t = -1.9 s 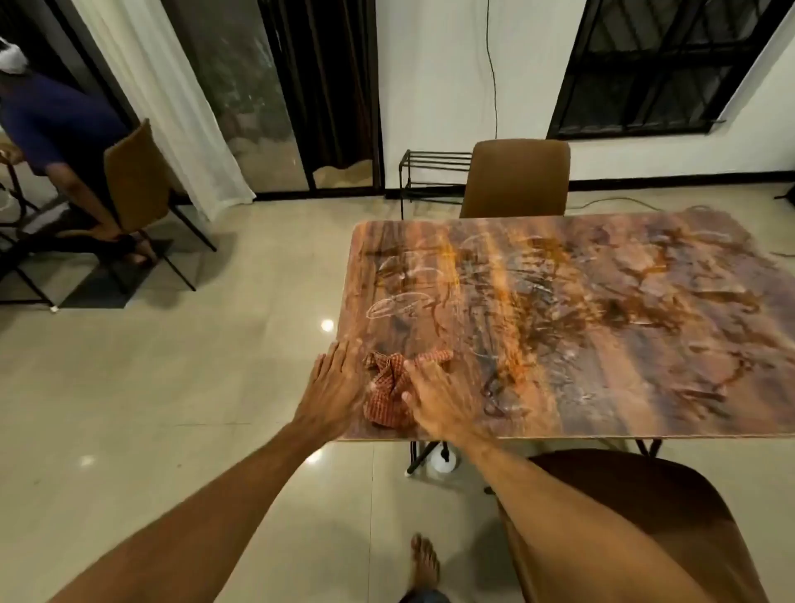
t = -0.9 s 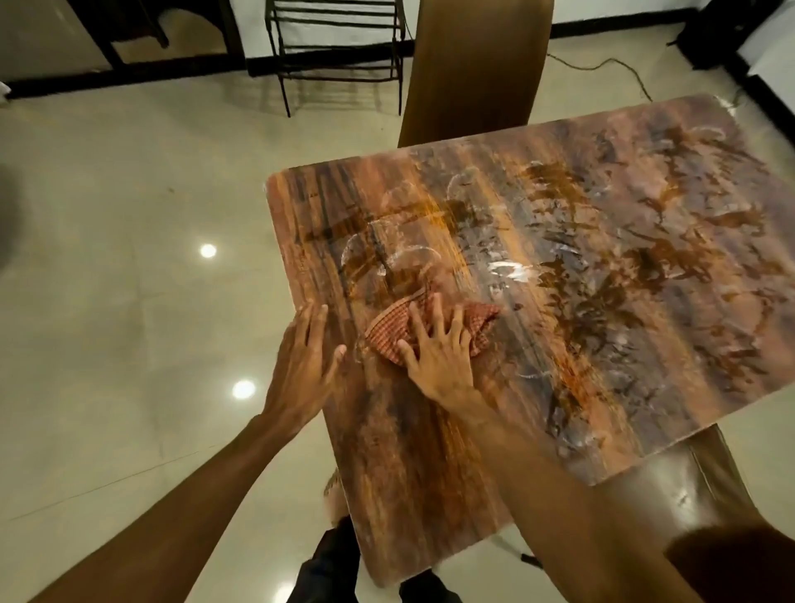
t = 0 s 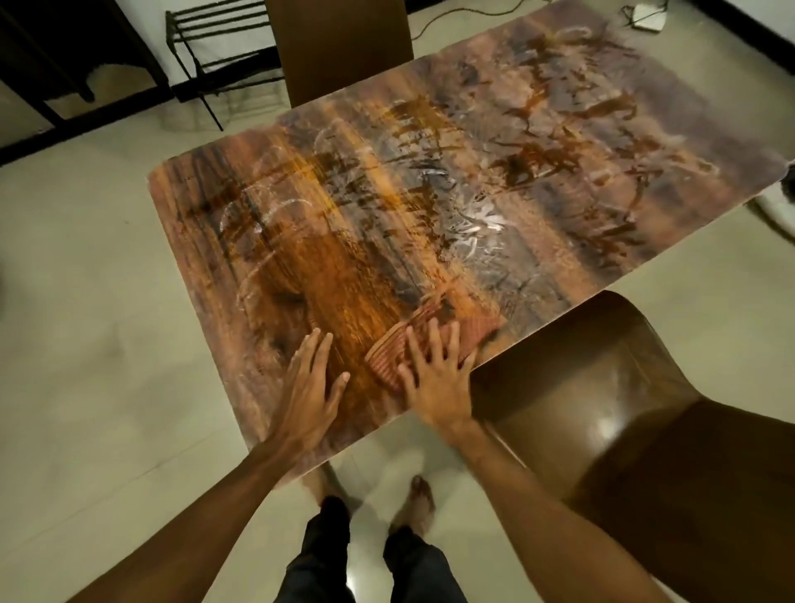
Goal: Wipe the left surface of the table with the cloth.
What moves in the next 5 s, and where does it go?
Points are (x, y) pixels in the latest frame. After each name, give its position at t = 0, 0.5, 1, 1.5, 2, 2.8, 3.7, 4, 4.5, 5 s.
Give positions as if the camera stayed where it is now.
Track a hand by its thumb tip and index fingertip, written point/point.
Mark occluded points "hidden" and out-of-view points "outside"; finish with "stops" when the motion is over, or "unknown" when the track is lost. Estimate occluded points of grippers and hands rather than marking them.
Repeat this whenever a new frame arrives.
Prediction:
red checkered cloth: (425, 341) (362, 396) (258, 355) (235, 324) (252, 261) (198, 159) (239, 335) (247, 357) (242, 369) (179, 162)
left hand: (346, 369)/(329, 335) (299, 372)/(278, 338) (197, 340)/(184, 312) (141, 281)/(141, 257) (170, 239)/(167, 212) (146, 129)/(155, 117) (166, 240)/(190, 213) (181, 281)/(208, 250) (154, 239)/(187, 215) (115, 129)/(140, 116)
right hand: (400, 363)/(413, 328) (345, 432)/(349, 392) (241, 387)/(248, 354) (221, 349)/(238, 320) (237, 277)/(253, 255) (171, 170)/(190, 154) (220, 343)/(253, 330) (220, 351)/(260, 347) (217, 346)/(258, 347) (145, 173)/(167, 151)

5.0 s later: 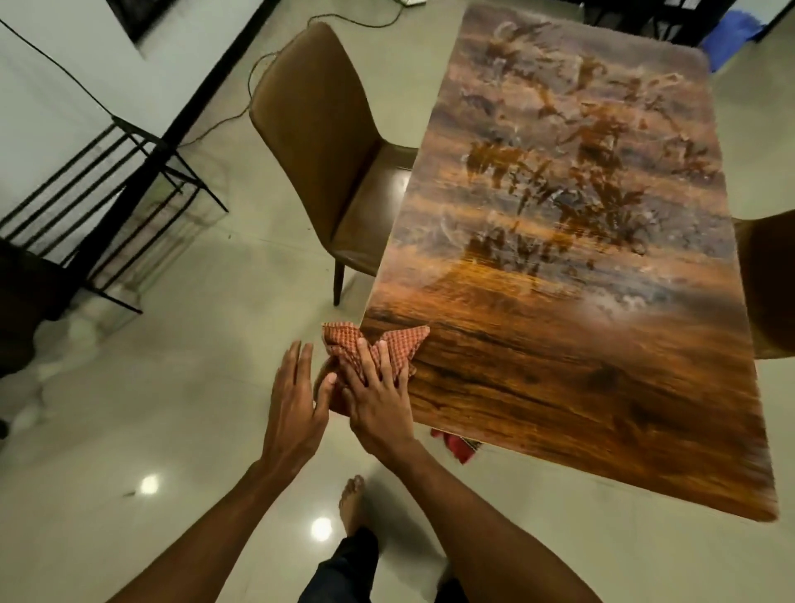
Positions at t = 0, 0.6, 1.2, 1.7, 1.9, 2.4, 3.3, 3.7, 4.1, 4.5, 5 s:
red checkered cloth: (370, 356) (397, 301) (436, 242) (499, 331) (541, 272) (634, 257) (641, 448) (728, 438) (738, 365) (733, 330) (700, 269)
left hand: (331, 377)/(310, 345) (351, 316)/(329, 291) (431, 270)/(400, 254) (486, 307)/(451, 287) (496, 330)/(456, 309) (635, 360)/(583, 344) (725, 548)/(663, 548) (793, 557)/(726, 553) outside/(770, 488) outside/(764, 356) (782, 302)/(731, 306)
right hand: (345, 397)/(346, 357) (387, 317)/(383, 287) (432, 272)/(421, 249) (504, 355)/(485, 332) (539, 287)/(529, 259) (634, 273)/(616, 248) (663, 474)/(625, 454) (740, 461)/(710, 437) (751, 383)/(723, 360) (755, 338)/(717, 329) (719, 279)/(685, 267)

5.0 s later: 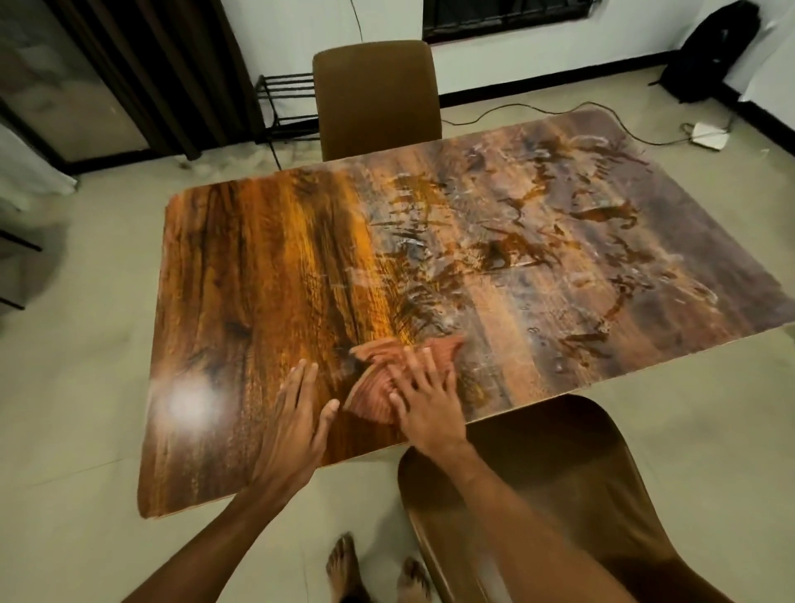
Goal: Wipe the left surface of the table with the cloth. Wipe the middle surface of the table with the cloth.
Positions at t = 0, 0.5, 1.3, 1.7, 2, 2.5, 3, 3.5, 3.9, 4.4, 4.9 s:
red checkered cloth: (395, 373) (376, 328) (275, 279) (323, 238) (334, 195) (322, 165) (264, 178) (166, 202) (179, 271) (288, 281) (299, 317)
left hand: (333, 401)/(313, 363) (273, 340)/(255, 313) (211, 272)/(197, 257) (297, 233)/(287, 222) (292, 202)/(277, 190) (282, 177)/(265, 165) (223, 190)/(207, 182) (133, 219)/(118, 211) (122, 229)/(107, 221) (237, 250)/(226, 244) (246, 297)/(231, 284)
right hand: (392, 394)/(393, 361) (366, 344)/(372, 316) (271, 293)/(273, 271) (316, 255)/(318, 236) (316, 217)/(321, 195) (304, 179)/(309, 161) (251, 193)/(253, 176) (158, 217)/(157, 204) (169, 288)/(170, 275) (288, 292)/(288, 273) (297, 337)/(299, 313)

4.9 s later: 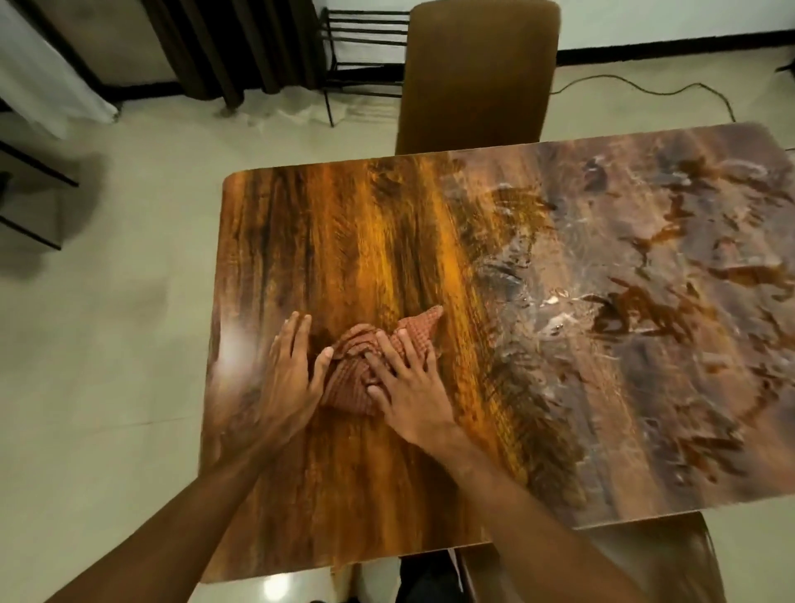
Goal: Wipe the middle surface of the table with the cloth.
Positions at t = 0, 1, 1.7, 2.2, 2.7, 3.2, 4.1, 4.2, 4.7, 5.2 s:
red checkered cloth: (375, 361) (309, 503) (627, 480) (577, 498) (593, 487) (746, 424) (574, 363) (550, 387) (542, 381) (690, 480)
left hand: (326, 345)/(306, 317) (221, 531)/(204, 483) (516, 583)/(476, 518) (502, 562)/(458, 513) (530, 587)/(475, 531) (745, 546)/(674, 502) (649, 499)/(582, 489) (641, 484)/(568, 481) (648, 458)/(597, 469) (763, 560)/(713, 586)
right hand: (373, 388)/(375, 353) (311, 536)/(309, 487) (605, 495)/(616, 450) (575, 532)/(569, 483) (598, 510)/(584, 464) (749, 446)/(727, 406) (586, 381)/(556, 355) (567, 423)/(531, 402) (567, 413)/(528, 402) (715, 487)/(680, 498)

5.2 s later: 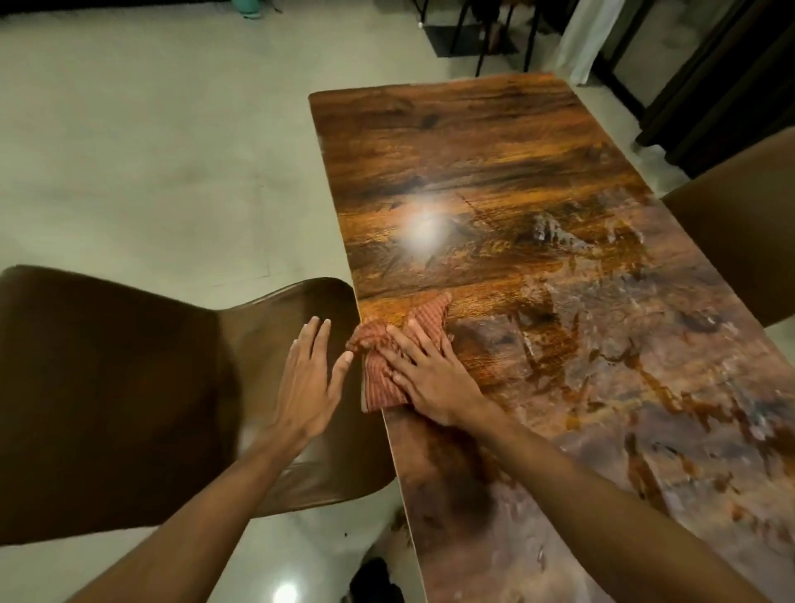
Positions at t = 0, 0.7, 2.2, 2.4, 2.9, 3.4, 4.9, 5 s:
red checkered cloth: (397, 351) (458, 324) (648, 243) (660, 261) (544, 332) (441, 422) (661, 283) (663, 300)
left hand: (347, 354)/(325, 320) (452, 364)/(417, 332) (636, 276)/(600, 250) (637, 288)/(596, 262) (540, 374)/(499, 347) (421, 458)/(379, 428) (669, 335)/(625, 312) (672, 322)/(627, 300)
right hand: (395, 376)/(382, 342) (454, 350)/(444, 318) (648, 256)/(636, 234) (653, 281)/(645, 254) (545, 372)/(520, 343) (450, 459)/(422, 429) (663, 302)/(646, 274) (668, 326)/(643, 299)

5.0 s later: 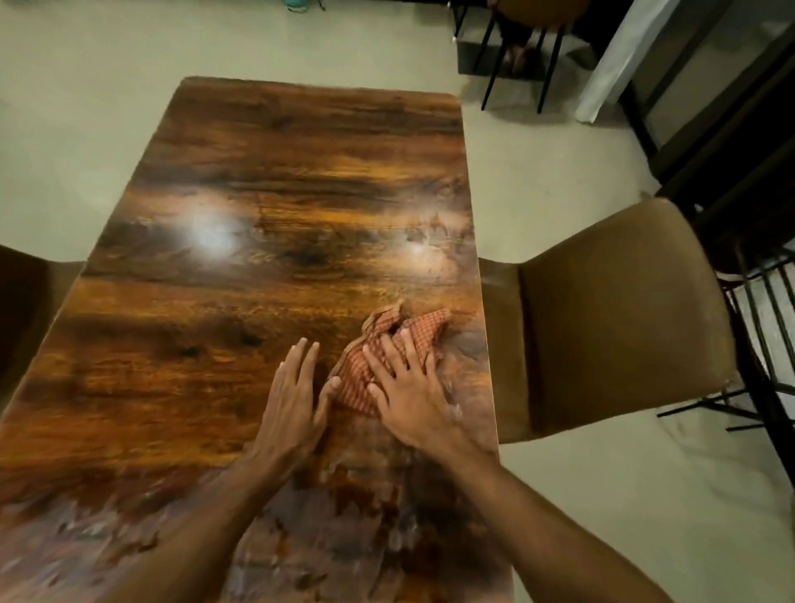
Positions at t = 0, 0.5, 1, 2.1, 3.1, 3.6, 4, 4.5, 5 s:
red checkered cloth: (388, 356) (408, 274) (367, 251) (437, 272) (276, 437) (62, 412) (88, 512) (378, 537) outside
left hand: (334, 379)/(314, 342) (349, 321)/(328, 286) (329, 280)/(311, 251) (374, 282)/(359, 248) (166, 473)/(152, 427) outside outside outside/(176, 560) outside
right hand: (372, 386)/(371, 349) (388, 295)/(391, 265) (352, 273)/(351, 245) (430, 285)/(435, 259) (246, 474)/(250, 431) (34, 451)/(46, 406) (61, 556)/(83, 501) (345, 565)/(360, 505) outside

